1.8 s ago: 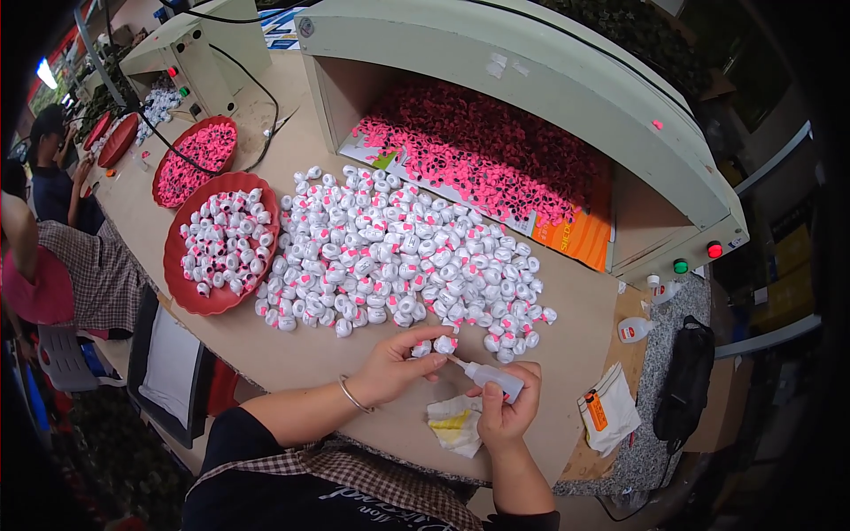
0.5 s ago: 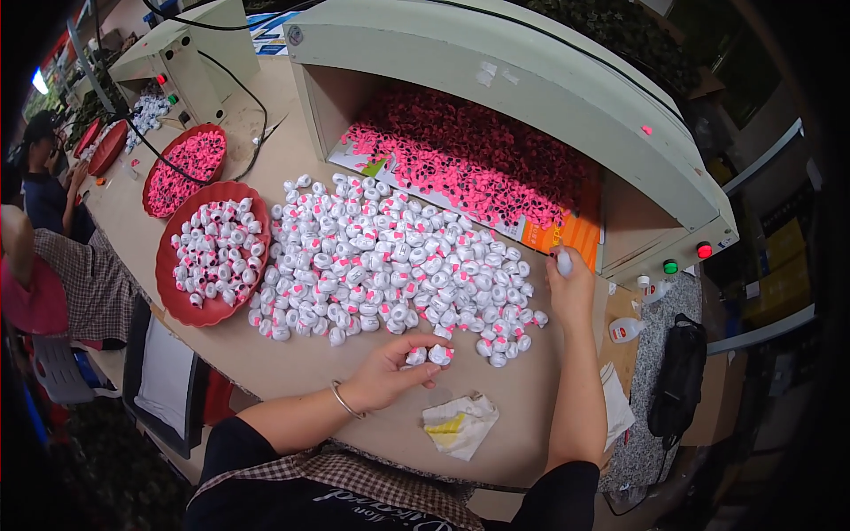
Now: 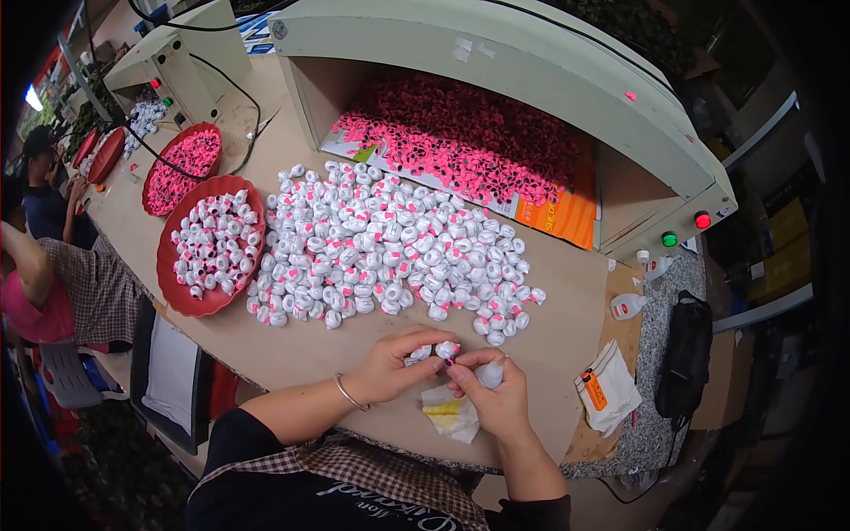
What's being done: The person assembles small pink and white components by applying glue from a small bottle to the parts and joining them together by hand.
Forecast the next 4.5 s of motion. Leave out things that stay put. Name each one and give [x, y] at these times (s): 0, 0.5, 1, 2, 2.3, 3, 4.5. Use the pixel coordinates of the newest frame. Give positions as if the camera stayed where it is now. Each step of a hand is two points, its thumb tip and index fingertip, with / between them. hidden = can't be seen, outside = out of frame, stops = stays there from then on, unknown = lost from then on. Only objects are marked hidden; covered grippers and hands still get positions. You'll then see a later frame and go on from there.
small translucent glue bottle: [490, 373] [483, 361] [483, 365] [474, 369] [473, 360] [490, 358] [509, 364]
white plastic part with pink patches: [421, 352] [422, 353] [425, 352] [419, 349] [420, 342] [302, 285] [437, 328]
white plastic part with pink patches: hidden hidden hidden hidden [409, 365] [303, 301] [410, 338]
tiny pink and black piece: [450, 360] [442, 358] [442, 358] [436, 356] [435, 348] hidden hidden
left hand: [437, 362]/[450, 337] [434, 364]/[448, 338] [437, 363]/[451, 337] [430, 357]/[445, 341] [428, 347]/[444, 332] [284, 268]/[306, 251] [431, 345]/[439, 311]
right hand: [456, 369]/[460, 364] [451, 359]/[459, 355] [448, 363]/[456, 353] [444, 362]/[451, 353] [445, 355]/[452, 348] [463, 356]/[475, 332] [504, 370]/[516, 354]

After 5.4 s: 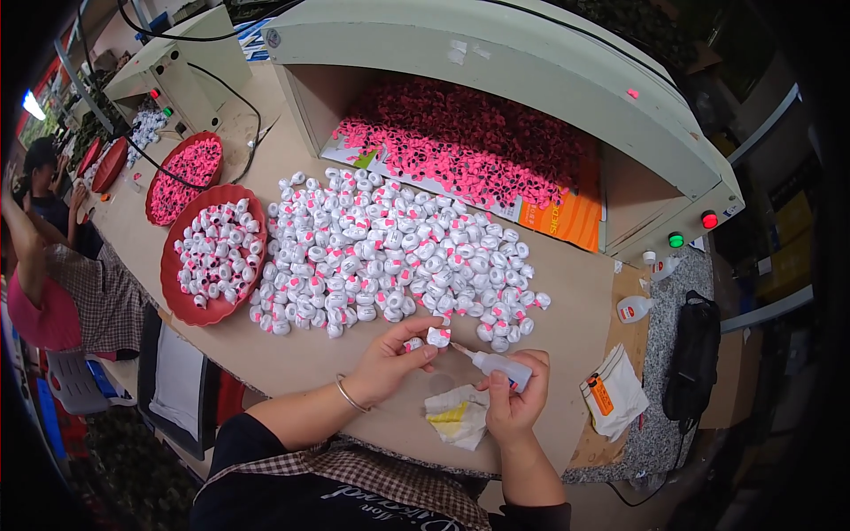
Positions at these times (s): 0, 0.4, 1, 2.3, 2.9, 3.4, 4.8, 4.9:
small translucent glue bottle: [503, 369] [504, 371] [498, 371] [505, 368] [499, 370] [501, 374] [561, 242] [537, 211]
right hand: [494, 372]/[512, 357] [497, 372]/[512, 359] [492, 373]/[507, 360] [500, 369]/[514, 355] [494, 372]/[507, 358] [497, 375]/[510, 361] [540, 238]/[543, 235] [523, 211]/[528, 206]

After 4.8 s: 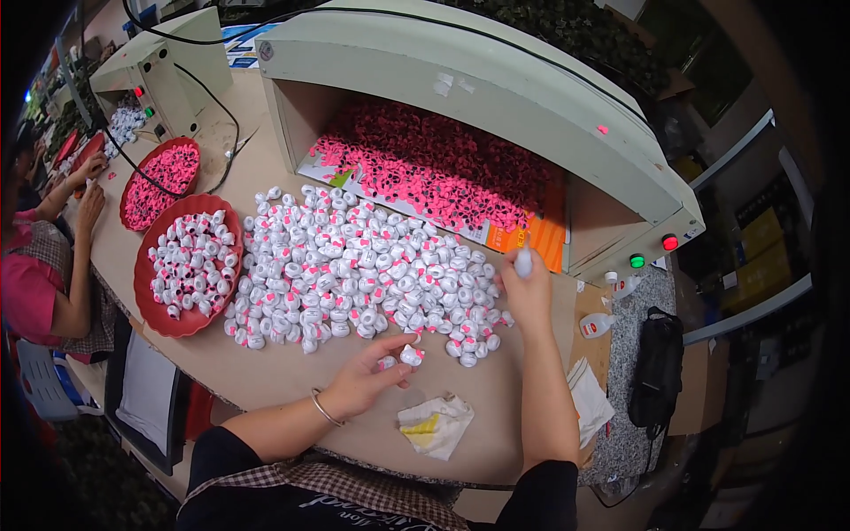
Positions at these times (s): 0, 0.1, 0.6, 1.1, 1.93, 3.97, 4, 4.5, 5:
small translucent glue bottle: [523, 262] [500, 233] [516, 241] [463, 384] [454, 384] [463, 374] [461, 372] [453, 370] [442, 368]
white plastic part with pink patches: [412, 356] [409, 355] [411, 356] [422, 371] [418, 370] [435, 364] [435, 361] [438, 329] [377, 342]
white plastic part with pink patches: [386, 362] [384, 362] [384, 362] [397, 376] [389, 370] [408, 365] [408, 362] hidden hidden
tiny pink and black piece: hidden hidden [496, 238] [424, 377] [416, 376] hidden hidden hidden hidden
left hand: [408, 369]/[414, 338] [406, 370]/[413, 344] [404, 369]/[414, 341] [414, 386]/[428, 359] [408, 383]/[422, 356] [421, 370]/[435, 350] [423, 371]/[437, 351] [424, 350]/[433, 330] [367, 357]/[375, 324]
right hand: [503, 258]/[506, 255] [487, 233]/[492, 227] [497, 244]/[500, 242] [431, 383]/[436, 377] [427, 381]/[430, 367] [438, 369]/[441, 356] [438, 367]/[439, 352] [432, 337]/[446, 332] [415, 377]/[419, 360]

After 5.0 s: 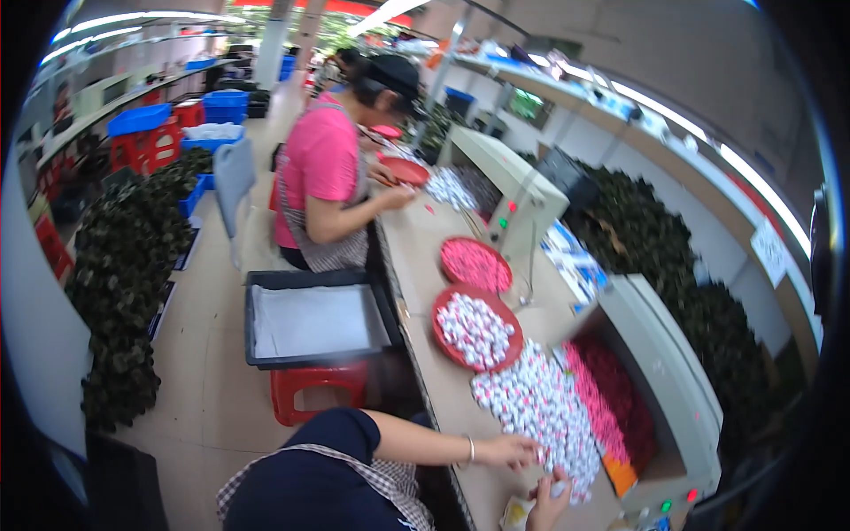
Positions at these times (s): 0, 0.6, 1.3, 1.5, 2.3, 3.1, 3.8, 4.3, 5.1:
small translucent glue bottle: [558, 487] [568, 519] [566, 493] [561, 491] [565, 502] [561, 502] stops
left hand: [533, 455]/[541, 447] [497, 390]/[501, 391] [538, 481]/[547, 477] [537, 476]/[545, 472] stops
right hand: [542, 483]/[548, 478] [561, 519]/[574, 510] [567, 493]/[575, 487] [564, 492]/[568, 485] [567, 502]/[570, 501] [562, 503]/[566, 502] stops

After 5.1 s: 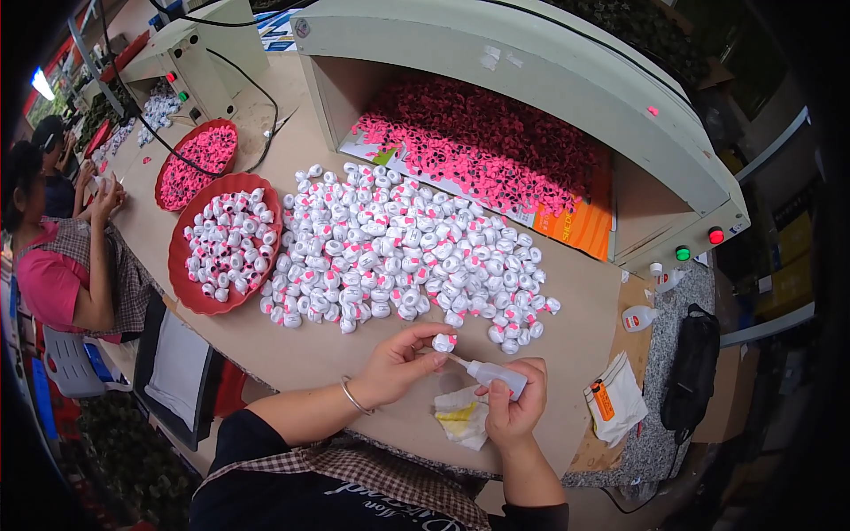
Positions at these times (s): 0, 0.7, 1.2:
small translucent glue bottle: [498, 378] [579, 255] [555, 237]
right hand: [498, 380]/[507, 368] [563, 257]/[563, 250] [566, 244]/[564, 230]

